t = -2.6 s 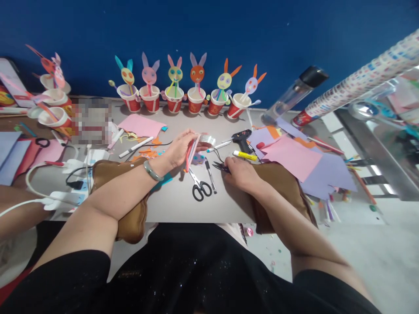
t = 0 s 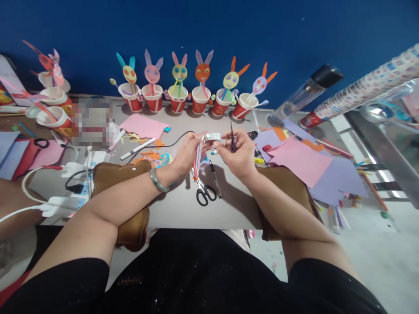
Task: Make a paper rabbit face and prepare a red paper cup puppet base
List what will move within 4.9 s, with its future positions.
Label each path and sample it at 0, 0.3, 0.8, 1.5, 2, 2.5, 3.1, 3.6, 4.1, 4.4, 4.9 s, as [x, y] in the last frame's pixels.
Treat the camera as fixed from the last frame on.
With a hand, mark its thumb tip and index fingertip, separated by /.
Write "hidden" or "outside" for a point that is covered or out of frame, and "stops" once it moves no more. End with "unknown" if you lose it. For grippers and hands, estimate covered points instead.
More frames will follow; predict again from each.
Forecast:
bundle of pink and red straws: hidden [198, 164] [198, 166] [199, 166] [201, 162] [200, 162] [197, 160] [196, 160] [197, 161] [198, 159] [196, 152]
small purple thread snips: [232, 140] [221, 135] [220, 136] [222, 138] [228, 135] [230, 131] [222, 136] [223, 136] [221, 137] [222, 136] [225, 131]
right hand: [211, 143]/[222, 140] [213, 144]/[209, 139] [213, 142]/[214, 143] [214, 143]/[220, 144] [218, 139]/[221, 143] [216, 139]/[221, 134] [214, 141]/[213, 139] [216, 143]/[217, 141] [211, 144]/[217, 142] [212, 141]/[218, 138] [219, 135]/[224, 129]

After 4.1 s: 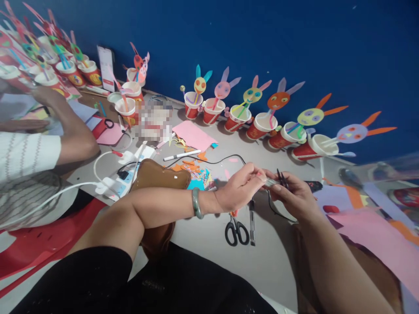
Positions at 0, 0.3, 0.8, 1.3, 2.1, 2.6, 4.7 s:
bundle of pink and red straws: [245, 198] [244, 194] [245, 186] [241, 190] [266, 198] [269, 196] hidden
white tape roll: [271, 182] [269, 173] [272, 174] stops
small purple thread snips: [283, 181] [281, 178] [280, 170] [288, 212] [275, 223] stops
left hand: [269, 174]/[263, 180] [263, 170]/[260, 174] [271, 175]/[257, 176] [262, 172]/[257, 173] [282, 192]/[269, 181] [281, 190]/[274, 179] unknown
right hand: [266, 183]/[271, 182] [265, 178]/[272, 176] [271, 171]/[277, 165] [278, 208]/[280, 205] [274, 185]/[272, 186] [273, 185]/[269, 185] [155, 135]/[157, 138]

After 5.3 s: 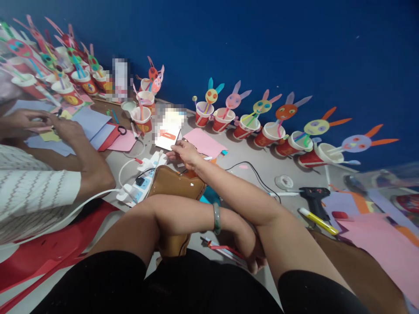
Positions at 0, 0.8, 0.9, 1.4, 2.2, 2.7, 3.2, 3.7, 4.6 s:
bundle of pink and red straws: [227, 252] [229, 251] [232, 251] [268, 224] [281, 198] [276, 196] [287, 186] [297, 190] [302, 189]
left hand: [244, 267]/[249, 270] [250, 265]/[254, 267] [256, 269]/[257, 268] [305, 218]/[290, 213] [290, 189]/[277, 188] [290, 191]/[274, 187] [287, 209]/[268, 196] [282, 200]/[272, 205] [274, 240]/[282, 247]
right hand: [170, 146]/[173, 145] [172, 142]/[174, 146] [177, 145]/[179, 149] [279, 175]/[271, 179] [286, 197]/[282, 198] [275, 199]/[273, 200] [282, 191]/[283, 195] [290, 192]/[286, 193] [295, 193]/[296, 198]

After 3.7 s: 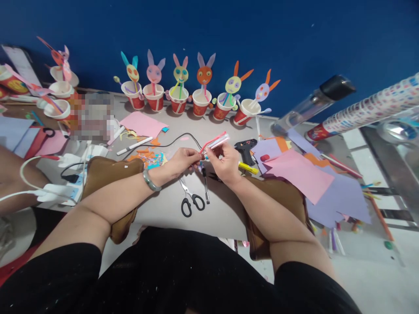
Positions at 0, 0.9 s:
left hand: [208, 156]/[201, 162] [206, 191]/[212, 194]

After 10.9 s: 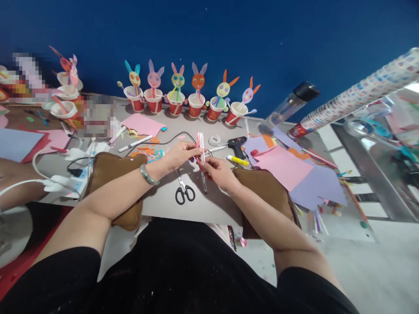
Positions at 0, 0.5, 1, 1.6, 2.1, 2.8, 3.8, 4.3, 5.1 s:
bundle of pink and red straws: [201, 152] [196, 154] [177, 146] [165, 147] [163, 146] [168, 149] [170, 144] [166, 147] [173, 156]
black-handled scissors: [183, 189] [183, 189] [181, 189] [184, 188] [187, 187] [219, 145] [211, 154] [211, 154] [234, 177]
left hand: [207, 149]/[204, 153] [204, 142]/[201, 149] [186, 127]/[186, 133] [182, 129]/[185, 133] [184, 130]/[187, 134] [195, 136]/[197, 143] [199, 144]/[197, 152] [199, 142]/[195, 152] [193, 145]/[196, 147]
right hand: [198, 161]/[202, 168] [194, 160]/[193, 168] [185, 184]/[192, 186] [196, 193]/[197, 191] [201, 190]/[199, 187] [217, 162]/[230, 158] [212, 169]/[227, 161] [213, 166]/[225, 161] [237, 184]/[249, 190]

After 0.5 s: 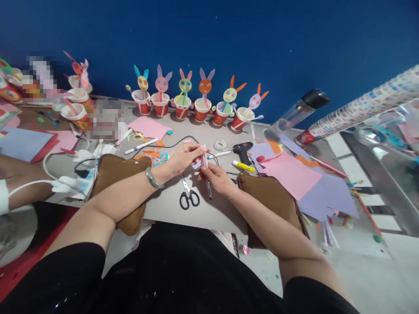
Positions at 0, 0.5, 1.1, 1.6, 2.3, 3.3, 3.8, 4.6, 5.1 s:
bundle of pink and red straws: [204, 161] [184, 152] [172, 152] [170, 152] [177, 156] [180, 151] [175, 154] [180, 162] [177, 168]
black-handled scissors: [188, 194] [185, 194] [188, 194] [191, 192] [226, 152] [217, 161] [217, 161] [240, 184] [232, 190]
left hand: [210, 148]/[207, 155] [192, 132]/[192, 138] [188, 134]/[191, 138] [190, 135]/[193, 139] [202, 142]/[203, 149] [206, 150]/[203, 157] [206, 148]/[201, 157] [198, 150]/[202, 152] [206, 157]/[204, 163]
right hand: [199, 166]/[197, 173] [189, 189]/[196, 191] [200, 198]/[200, 196] [205, 195]/[203, 192] [222, 169]/[236, 165] [217, 176]/[233, 168] [219, 172]/[231, 167] [242, 191]/[255, 198] [236, 193]/[245, 195]

